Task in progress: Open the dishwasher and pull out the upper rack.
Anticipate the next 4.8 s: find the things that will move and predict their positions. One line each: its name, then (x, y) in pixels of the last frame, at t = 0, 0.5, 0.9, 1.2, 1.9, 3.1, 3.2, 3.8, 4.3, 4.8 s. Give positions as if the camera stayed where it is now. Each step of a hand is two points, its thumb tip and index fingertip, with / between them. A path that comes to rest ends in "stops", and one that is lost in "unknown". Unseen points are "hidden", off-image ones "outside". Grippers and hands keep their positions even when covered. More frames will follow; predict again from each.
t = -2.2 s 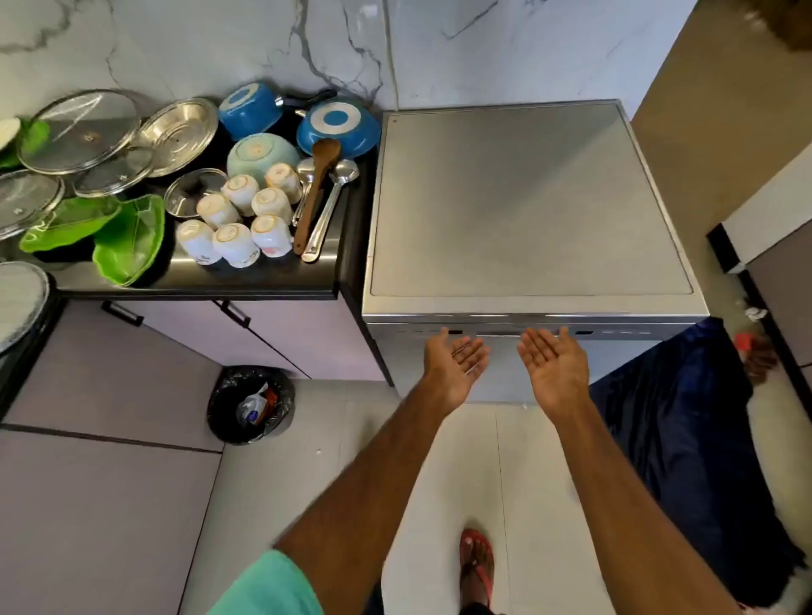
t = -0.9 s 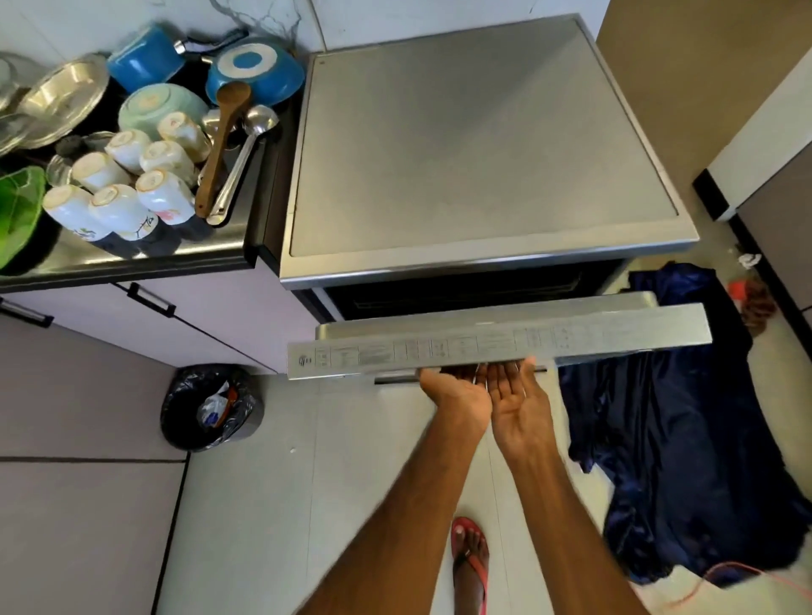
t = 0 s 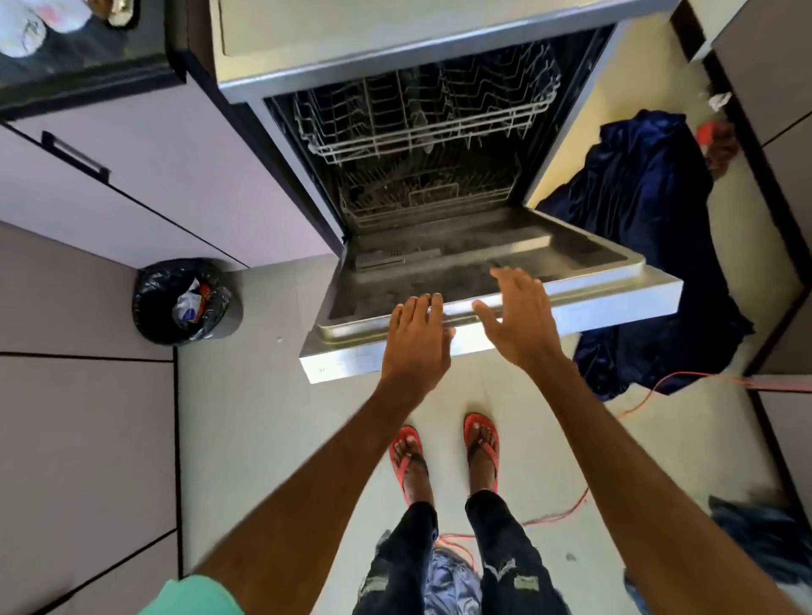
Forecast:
stainless steel dishwasher door: (472, 279) (469, 310) (457, 315) (451, 315) (456, 321) stops
gray wire upper dishwasher rack: (425, 99) (425, 99) (425, 99) (425, 99) (425, 99) (425, 99) (425, 99) (428, 111) (434, 144) (448, 186)
left hand: (449, 330)/(437, 300) (445, 428)/(452, 396) (437, 451)/(451, 415) (440, 439)/(449, 411) (419, 346)/(420, 335) (362, 135)/(370, 143) (363, 136)/(369, 143) (367, 164)/(374, 169) (379, 231)/(389, 235) (392, 307)/(406, 309)
right hand: (480, 301)/(494, 276) (492, 405)/(492, 384) (477, 424)/(481, 403) (471, 420)/(477, 400) (475, 336)/(472, 317) (456, 116)/(454, 123) (456, 115)/(454, 124) (466, 144)/(459, 147) (486, 211)/(479, 212) (505, 285)/(504, 287)

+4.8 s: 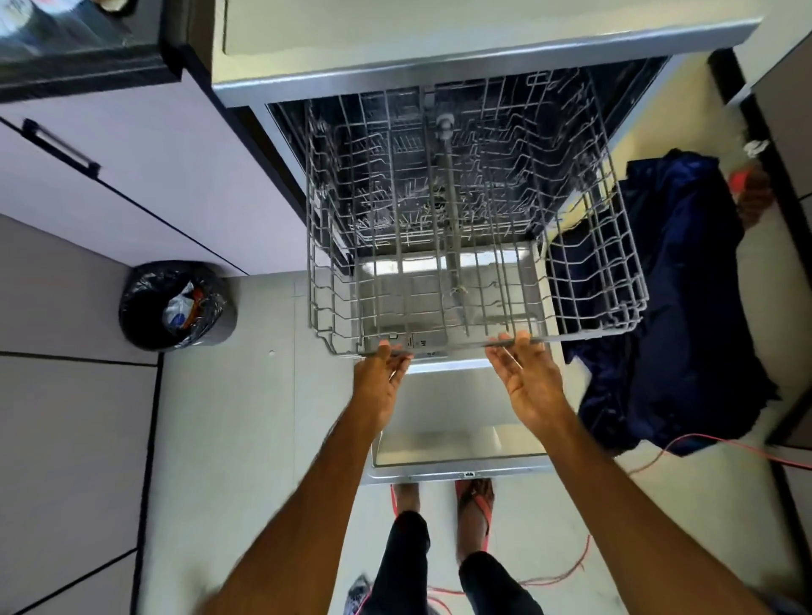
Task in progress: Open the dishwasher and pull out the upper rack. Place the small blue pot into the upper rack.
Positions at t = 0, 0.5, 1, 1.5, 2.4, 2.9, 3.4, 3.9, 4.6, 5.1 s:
gray wire upper dishwasher rack: (463, 216) (465, 257) (463, 266) (491, 349) stops
left hand: (388, 345)/(403, 349) (399, 411)/(411, 409) (397, 425)/(411, 423) (393, 495)/(392, 512) outside outside outside outside outside outside
right hand: (518, 335)/(516, 336) (530, 401)/(532, 401) (528, 418)/(531, 418) (508, 465)/(504, 463) outside outside outside outside outside outside

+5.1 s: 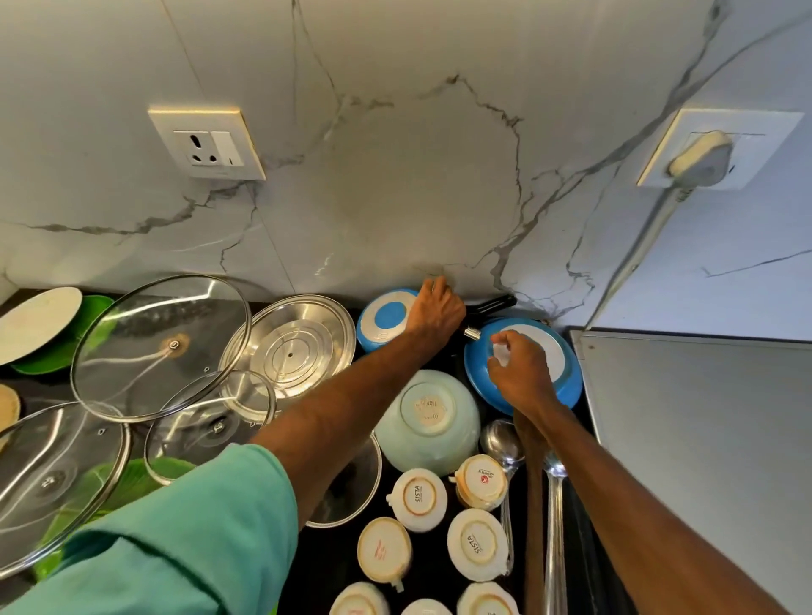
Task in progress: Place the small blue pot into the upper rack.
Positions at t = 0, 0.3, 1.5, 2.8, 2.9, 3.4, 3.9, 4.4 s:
small blue pot with black handle: (393, 323) (399, 325) (524, 358) outside outside outside outside outside
blue frying pan with black handle: (524, 363) (530, 365) (659, 383) outside outside outside outside outside
left hand: (438, 314)/(443, 306) (435, 299)/(443, 287) (536, 363)/(557, 307) outside outside outside outside outside
right hand: (491, 361)/(494, 341) (462, 349)/(472, 327) (757, 365)/(798, 340) outside outside outside outside outside

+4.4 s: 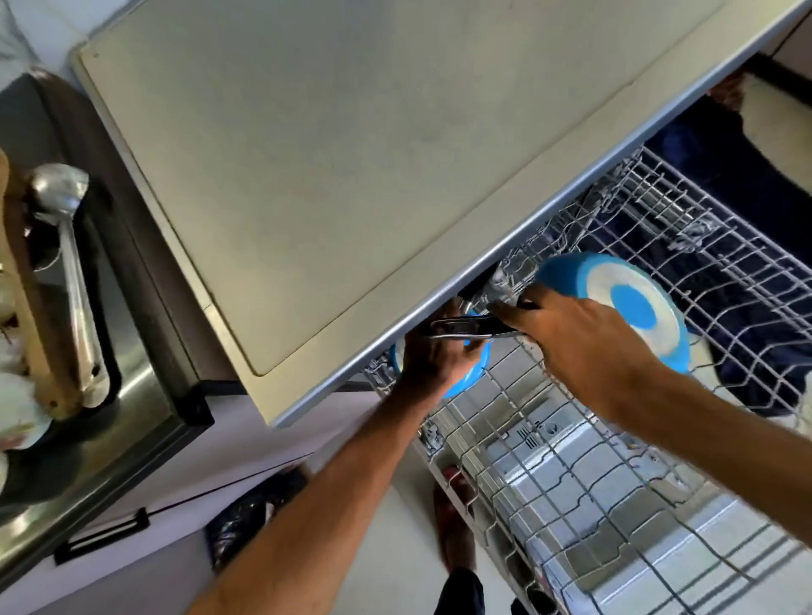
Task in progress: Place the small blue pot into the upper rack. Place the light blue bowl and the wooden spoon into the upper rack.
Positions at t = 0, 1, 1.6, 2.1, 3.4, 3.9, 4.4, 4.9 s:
blue frying pan with black handle: (618, 314) (582, 253) (577, 230) (584, 243) (586, 260) (592, 259) (588, 268) (588, 268)
left hand: (489, 333)/(461, 308) (454, 319)/(442, 301) (455, 312)/(445, 293) (462, 310)/(451, 287) (462, 331)/(457, 322) (448, 339)/(446, 311) (440, 430)/(449, 403) outside
right hand: (547, 323)/(480, 294) (500, 281)/(489, 273) (506, 271)/(511, 280) (513, 268)/(507, 271) (518, 282)/(508, 285) (534, 282)/(514, 267) (465, 360)/(445, 344) outside

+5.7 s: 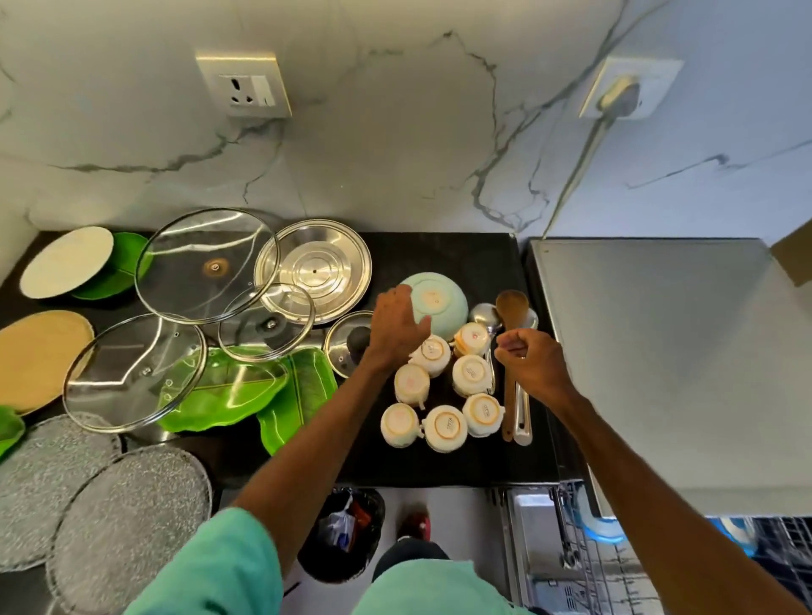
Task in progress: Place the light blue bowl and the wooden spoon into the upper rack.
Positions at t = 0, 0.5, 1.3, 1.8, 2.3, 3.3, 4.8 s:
light blue bowl: (433, 306) (432, 306) (431, 300) (431, 282) (445, 262) (511, 306) outside
wooden spoon: (511, 368) (511, 368) (511, 368) (511, 368) (512, 360) (592, 365) outside
left hand: (430, 320)/(409, 294) (450, 305)/(408, 283) (434, 271)/(407, 290) (413, 247)/(407, 271) (420, 250)/(424, 256) (476, 289)/(487, 294) outside/(746, 592)
right hand: (497, 351)/(500, 342) (436, 319)/(454, 286) (429, 324)/(453, 267) (431, 303)/(452, 266) (512, 336)/(524, 342) (584, 355)/(582, 375) outside

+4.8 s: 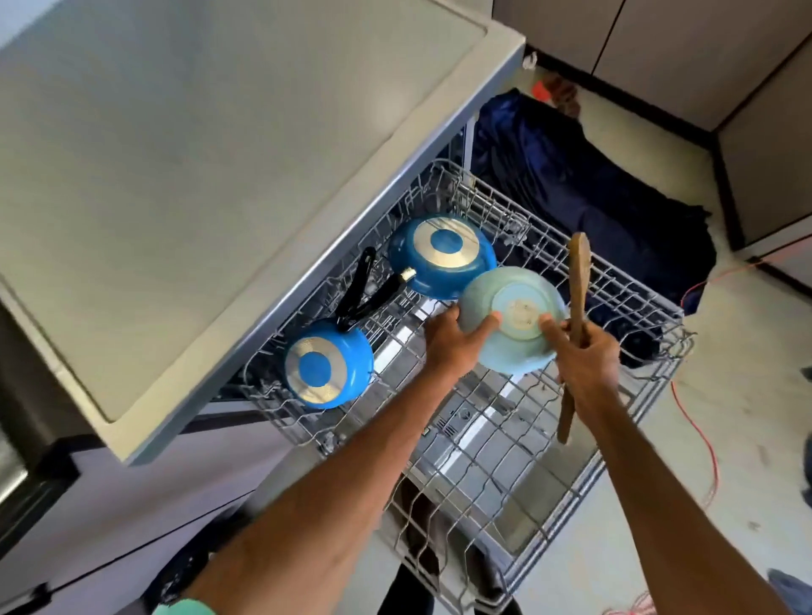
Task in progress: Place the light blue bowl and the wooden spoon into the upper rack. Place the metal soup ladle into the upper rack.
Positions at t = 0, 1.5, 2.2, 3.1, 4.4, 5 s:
wooden spoon: (575, 332) (440, 353) (424, 368) (424, 368) (424, 368) hidden
long metal soup ladle: outside outside outside outside outside (280, 315)
short metal ladle: outside outside outside outside outside (190, 396)
left hand: (503, 309)/(478, 314) (397, 366)/(388, 344) (365, 411)/(368, 382) outside outside (220, 370)/(152, 257)
right hand: (545, 320)/(552, 333) (440, 353)/(445, 350) (413, 378)/(407, 375) outside outside (276, 372)/(293, 365)

